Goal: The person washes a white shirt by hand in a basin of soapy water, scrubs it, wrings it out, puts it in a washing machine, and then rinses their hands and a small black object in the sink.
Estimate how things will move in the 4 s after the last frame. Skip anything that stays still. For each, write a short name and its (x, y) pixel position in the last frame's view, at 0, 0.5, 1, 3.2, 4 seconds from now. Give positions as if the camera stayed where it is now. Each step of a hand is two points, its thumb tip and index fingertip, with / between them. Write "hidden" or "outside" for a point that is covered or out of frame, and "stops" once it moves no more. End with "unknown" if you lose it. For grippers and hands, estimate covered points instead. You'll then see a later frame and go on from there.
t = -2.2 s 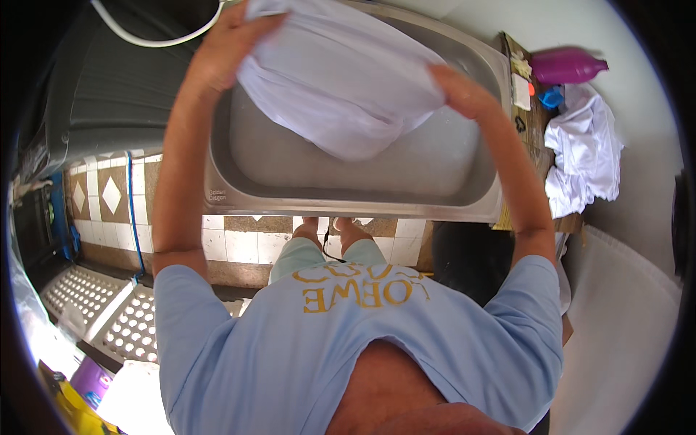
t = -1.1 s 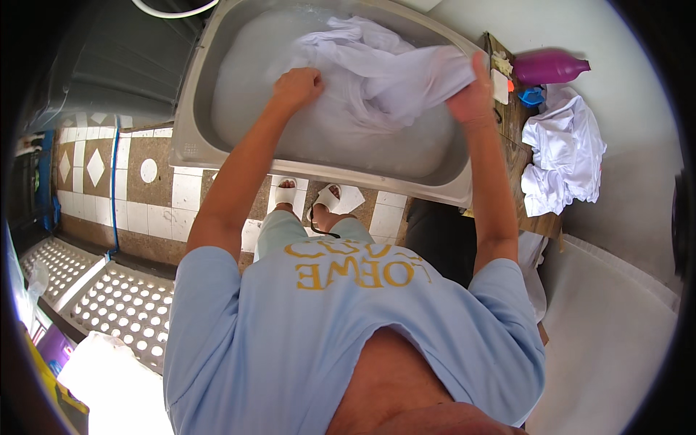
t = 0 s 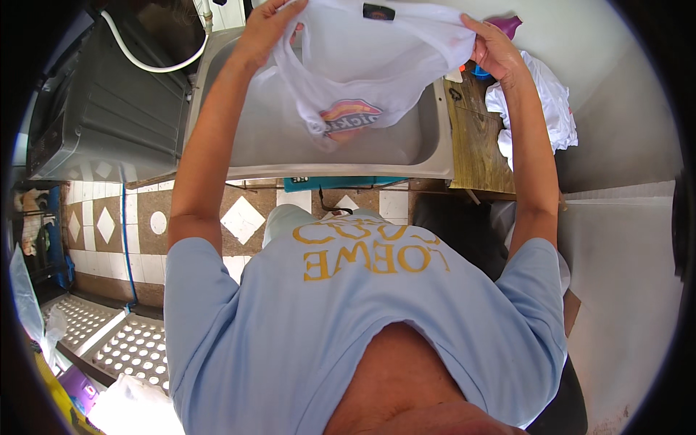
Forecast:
white sleeveless shirt with logo: (364, 71) (341, 91) (347, 85) (370, 70) (307, 93)
left hand: (305, 8)/(306, 10) (268, 49)/(266, 49) (264, 42)/(265, 35) (266, 74)/(278, 77) (255, 68)/(260, 65)
right hand: (468, 20)/(458, 28) (449, 64)/(409, 66) (473, 48)/(431, 46) outside (342, 43)/(334, 49)

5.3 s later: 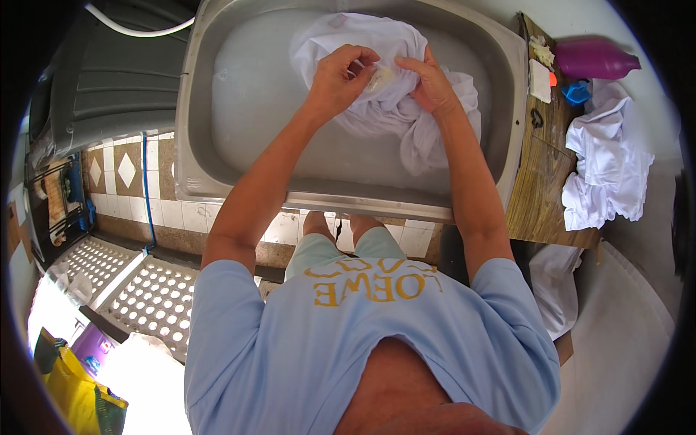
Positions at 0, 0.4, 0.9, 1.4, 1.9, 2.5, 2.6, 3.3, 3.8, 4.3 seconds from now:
left hand: (372, 68)/(375, 59) (372, 66)/(378, 57) (376, 61)/(376, 57) (376, 62)/(377, 55) (368, 65)/(374, 47) (382, 61)/(389, 54) (382, 64)/(389, 57) (383, 73)/(381, 67) (375, 74)/(368, 72) (356, 74)/(350, 68)
right hand: (396, 61)/(401, 36) (395, 60)/(405, 33) (395, 54)/(397, 26) (397, 54)/(397, 31) (412, 60)/(416, 37) (410, 59)/(411, 34) (406, 59)/(408, 34) (400, 64)/(409, 37) (385, 58)/(391, 34) (379, 55)/(384, 34)

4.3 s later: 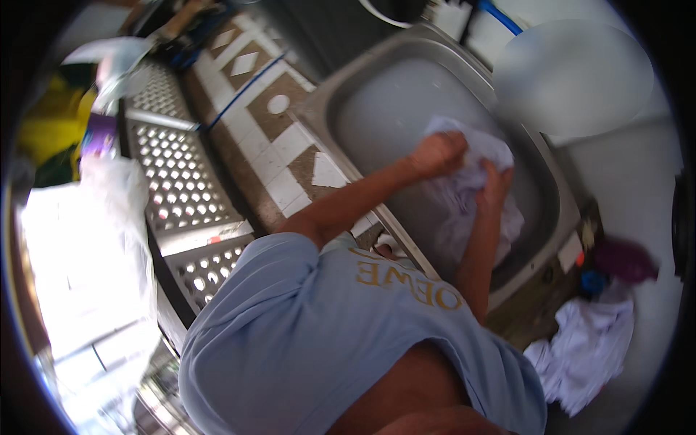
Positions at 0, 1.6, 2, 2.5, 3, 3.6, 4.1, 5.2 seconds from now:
white sleeveless shirt with logo: (470, 187) (470, 193) (474, 193) (473, 182) (474, 181) (469, 195) (480, 201) (476, 190)
left hand: (461, 157)/(460, 150) (565, 174)/(568, 174) (466, 145)/(473, 141) (479, 119)/(475, 128) (470, 140)/(471, 133) (471, 154)/(464, 138) (519, 184)/(507, 182) (477, 148)/(469, 132)
right hand: (483, 159)/(497, 149) (490, 167)/(503, 157) (502, 170)/(514, 159) (509, 170)/(516, 162) (512, 169)/(518, 161) (495, 166)/(501, 168) (506, 160)/(498, 150) (531, 172)/(514, 159)

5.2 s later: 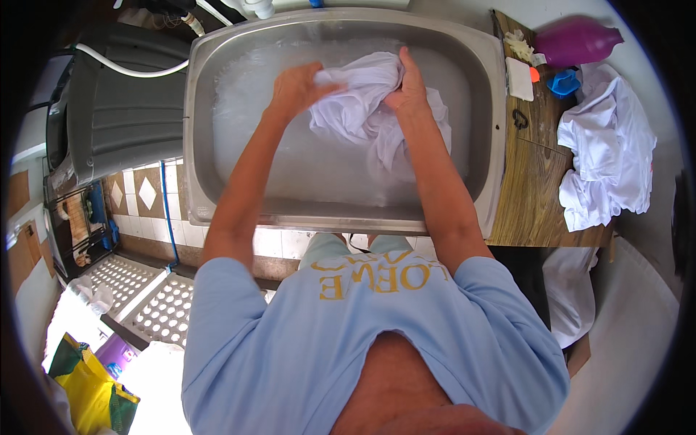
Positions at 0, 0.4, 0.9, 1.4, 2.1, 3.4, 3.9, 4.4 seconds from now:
white sleeveless shirt with logo: (376, 109) (366, 119) (374, 126) (370, 121) (369, 115) (382, 114) (372, 81) (351, 105)
left hand: (338, 78)/(318, 73) (426, 119)/(418, 116) (354, 52)/(348, 59) (326, 84)/(311, 84) (352, 57)/(343, 68) (364, 36)/(359, 39) (310, 38)/(310, 41) (274, 77)/(268, 84)
right hand: (403, 43)/(378, 48) (401, 79)/(385, 75) (383, 66)/(362, 64) (354, 73)/(366, 66) (347, 65)/(336, 65) (346, 71)/(339, 81) (336, 33)/(337, 34) (294, 70)/(300, 58)

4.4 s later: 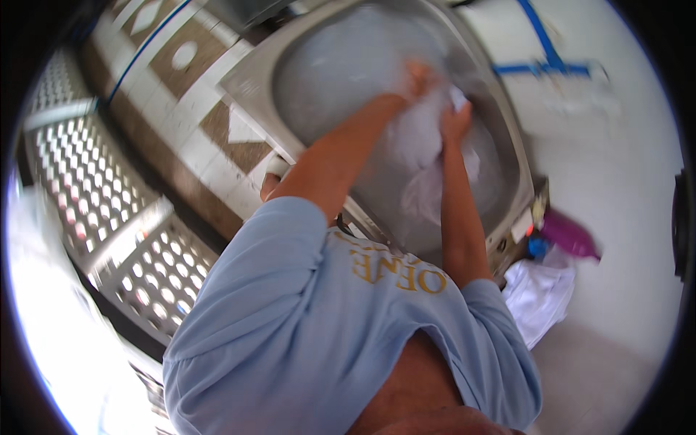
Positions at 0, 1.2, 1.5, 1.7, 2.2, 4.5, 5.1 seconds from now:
white sleeveless shirt with logo: (430, 147) (442, 145) (445, 151) (448, 157) (498, 213) (479, 121) (407, 116)
left hand: (423, 67)/(411, 62) (465, 134)/(463, 117) (456, 168)/(452, 158) (454, 165)/(454, 155) (485, 157)/(482, 155) (640, 81)/(643, 92) (437, 122)/(455, 116)
right hand: (442, 88)/(452, 87) (454, 181)/(455, 184) (431, 192)/(436, 192) (481, 214)/(478, 205) (563, 300)/(577, 281) (600, 335)/(613, 328) (432, 138)/(442, 144)

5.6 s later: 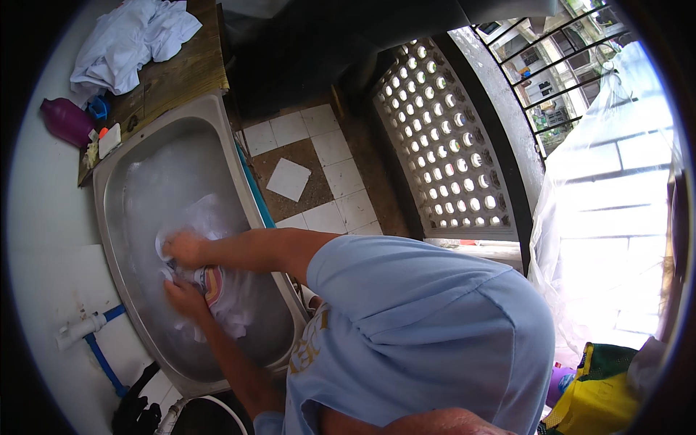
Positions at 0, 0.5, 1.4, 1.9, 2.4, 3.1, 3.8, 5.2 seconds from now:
white sleeveless shirt with logo: (209, 274) (199, 281) (222, 277) (224, 263) (228, 270) (228, 285) (232, 274) (217, 276)
left hand: (174, 277)/(171, 282) (163, 292)/(142, 295) (188, 263)/(173, 256) (187, 256)/(176, 254) (196, 250)/(189, 246) (174, 293)/(171, 293) (191, 285)/(186, 275) (197, 305)/(194, 302)
right hand: (177, 260)/(170, 255) (153, 199)/(154, 194) (171, 225)/(160, 214) (174, 283)/(167, 289) (162, 260)/(161, 264) (181, 280)/(176, 283) (187, 263)/(181, 261) (158, 213)/(164, 200)

